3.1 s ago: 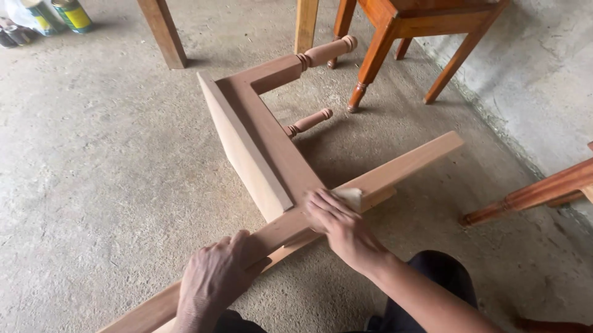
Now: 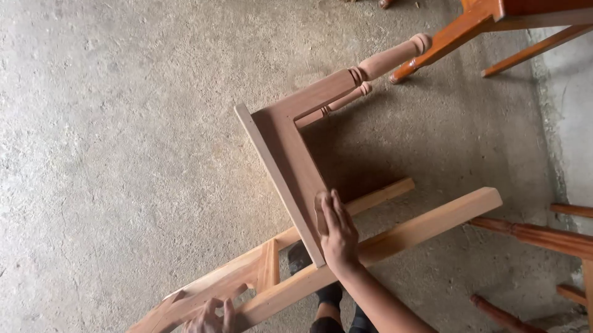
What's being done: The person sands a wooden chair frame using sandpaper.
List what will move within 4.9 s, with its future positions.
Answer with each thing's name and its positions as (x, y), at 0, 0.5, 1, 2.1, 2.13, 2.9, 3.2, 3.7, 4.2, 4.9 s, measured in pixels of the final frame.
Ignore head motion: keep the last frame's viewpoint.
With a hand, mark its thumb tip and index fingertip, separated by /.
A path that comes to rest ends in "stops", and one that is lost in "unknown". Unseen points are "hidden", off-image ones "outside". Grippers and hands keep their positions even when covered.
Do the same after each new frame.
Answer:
unfinished wooden chair: (296, 176) (296, 181) (295, 186) (309, 168) (311, 169) (311, 170) (311, 174) (297, 185) (302, 156) (319, 172)
folded sandpaper: (322, 211) (319, 198) (308, 164) (334, 165) (337, 169) (318, 152) (306, 137) (302, 148) (317, 144) (302, 149)
right hand: (318, 206)/(319, 184) (320, 197)/(321, 174) (310, 176)/(311, 143) (332, 163)/(324, 160) (338, 170)/(329, 166) (315, 150)/(305, 140) (314, 152)/(311, 141) (312, 175)/(312, 153) (318, 145)/(317, 142) (304, 157)/(299, 169)

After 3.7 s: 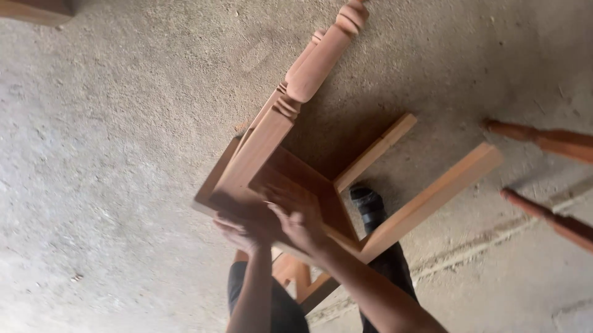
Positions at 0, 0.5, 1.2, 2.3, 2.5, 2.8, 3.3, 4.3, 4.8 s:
unfinished wooden chair: (283, 227) (267, 226) (292, 233) (305, 233) (311, 233) (304, 233) (313, 235) (323, 243) (315, 235)
folded sandpaper: (271, 197) (278, 207) (272, 194) (340, 238) (301, 208) (341, 229) (340, 229) (325, 228) (279, 202)
left hand: (219, 214)/(221, 211) (227, 172)/(218, 165) (237, 174)/(228, 167) (237, 170)/(231, 165) (239, 169)/(231, 165) (241, 170)/(236, 166) (242, 175)/(235, 171) (241, 175)/(233, 172) (224, 175)/(230, 177)
right hand: (290, 219)/(282, 198) (279, 211)/(277, 202) (277, 201)/(278, 213) (290, 206)/(285, 197) (315, 214)/(312, 210) (336, 229)/(332, 230) (327, 229)/(322, 227) (308, 220)/(313, 215) (261, 207)/(263, 193)

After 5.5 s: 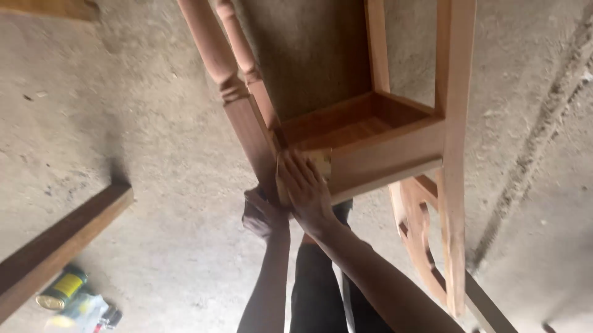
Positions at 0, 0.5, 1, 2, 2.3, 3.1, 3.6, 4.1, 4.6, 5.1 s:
unfinished wooden chair: (357, 168) (363, 170) (342, 167) (364, 165) (366, 155) (366, 152) (362, 153) (365, 150) (364, 154) (359, 162)
folded sandpaper: (309, 166) (281, 136) (245, 135) (262, 122) (248, 82) (250, 93) (269, 119) (263, 96) (272, 116) (282, 174)
left hand: (248, 191)/(268, 190) (251, 190)/(266, 195) (184, 69)/(180, 60) outside/(189, 2) (192, 0)/(186, 8) (195, 4)/(188, 9) (191, 4)/(185, 10) (193, 3)/(190, 11) (195, 2)/(186, 4) (192, 6)/(199, 10)
right hand: (289, 185)/(283, 165) (261, 145)/(263, 125) (244, 141)/(254, 122) (262, 131)/(260, 118) (249, 104)/(252, 92) (253, 99)/(251, 89) (271, 129)/(266, 126) (267, 105)/(258, 103) (269, 112)/(263, 110) (272, 184)/(275, 164)

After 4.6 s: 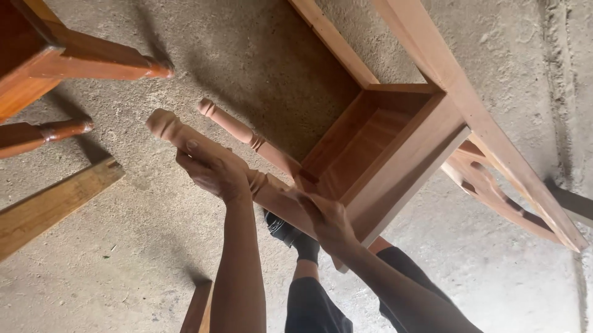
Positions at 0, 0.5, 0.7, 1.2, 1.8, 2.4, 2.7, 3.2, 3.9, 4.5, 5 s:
unfinished wooden chair: (394, 171) (393, 180) (387, 194) (384, 200) (382, 204) (376, 197) (395, 234) (395, 234) (369, 160) (367, 149) (366, 155)
folded sandpaper: (298, 196) (333, 233) (287, 233) (265, 231) (305, 240) (408, 207) (359, 244) (373, 217) (332, 218) (393, 216) (372, 229)
left hand: (190, 141)/(183, 141) (189, 146)/(194, 139) (187, 161)/(204, 141) (192, 156)/(217, 141) (191, 167)/(210, 140) (188, 146)/(189, 132) (212, 187)/(186, 189) (341, 242)/(345, 200) (331, 239)/(335, 217) (403, 232)/(412, 208) (384, 243)/(391, 226)
right hand: (294, 196)/(287, 193) (329, 246)/(322, 228) (292, 237)/(275, 222) (277, 242)/(263, 236) (273, 233)/(263, 225) (407, 216)/(394, 203) (387, 240)/(366, 217) (400, 234)/(382, 192) (491, 114)/(490, 109) (489, 104)/(487, 99) (491, 106)/(483, 107)

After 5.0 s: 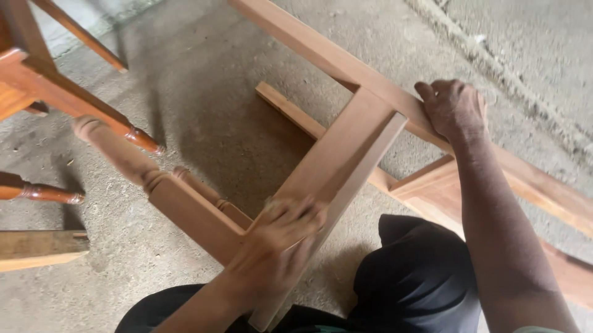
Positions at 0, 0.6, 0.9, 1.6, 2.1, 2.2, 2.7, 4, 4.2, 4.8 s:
folded sandpaper: (287, 215) (280, 211) (278, 217) (289, 206) (292, 196) (295, 190) (336, 137) (250, 297) (264, 271) (248, 286)
left hand: (309, 239)/(319, 214) (302, 241)/(311, 218) (301, 239)/(313, 218) (310, 233)/(319, 214) (317, 219)/(327, 197) (322, 210)/(333, 190) (364, 160)/(370, 144) outside/(285, 301) (291, 313)/(299, 279) (271, 326)/(280, 286)
right hand: (419, 87)/(423, 101) (394, 91)/(411, 109) (395, 89)/(411, 111) (400, 90)/(411, 111) (397, 93)/(415, 118) (395, 94)/(413, 119) (399, 97)/(404, 102) (407, 93)/(417, 114) (407, 92)/(416, 111) (402, 89)/(408, 95)

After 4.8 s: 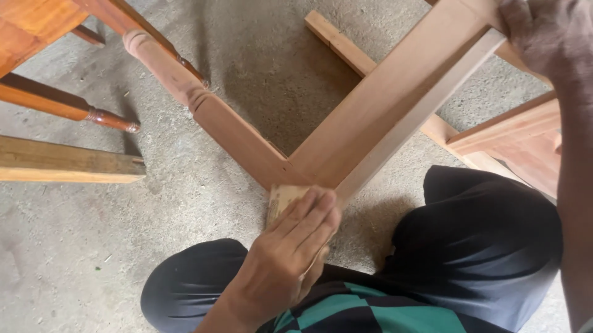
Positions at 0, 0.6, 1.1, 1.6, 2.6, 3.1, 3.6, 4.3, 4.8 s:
unfinished wooden chair: (380, 106) (367, 112) (362, 107) (360, 105) (379, 111) (374, 115) (367, 119) (400, 124) (390, 115)
folded sandpaper: (292, 205) (317, 186) (358, 135) (419, 63) (414, 43) (402, 41) (393, 46) (329, 107) (332, 101)
left hand: (312, 245)/(324, 210) (331, 228)/(347, 202) (374, 177)/(391, 157) (438, 110)/(455, 88) (413, 64)/(416, 42) (411, 56)/(414, 31) (401, 70)/(412, 44) (346, 161)/(358, 126) (349, 128)/(368, 114)
right hand: outside/(512, 8) (508, 8)/(517, 37) (526, 18)/(533, 27) (533, 39)/(535, 49) (526, 45)/(526, 49) (526, 43)/(523, 51) (528, 47)/(523, 49) (546, 16)/(548, 50) (542, 32)/(544, 49)

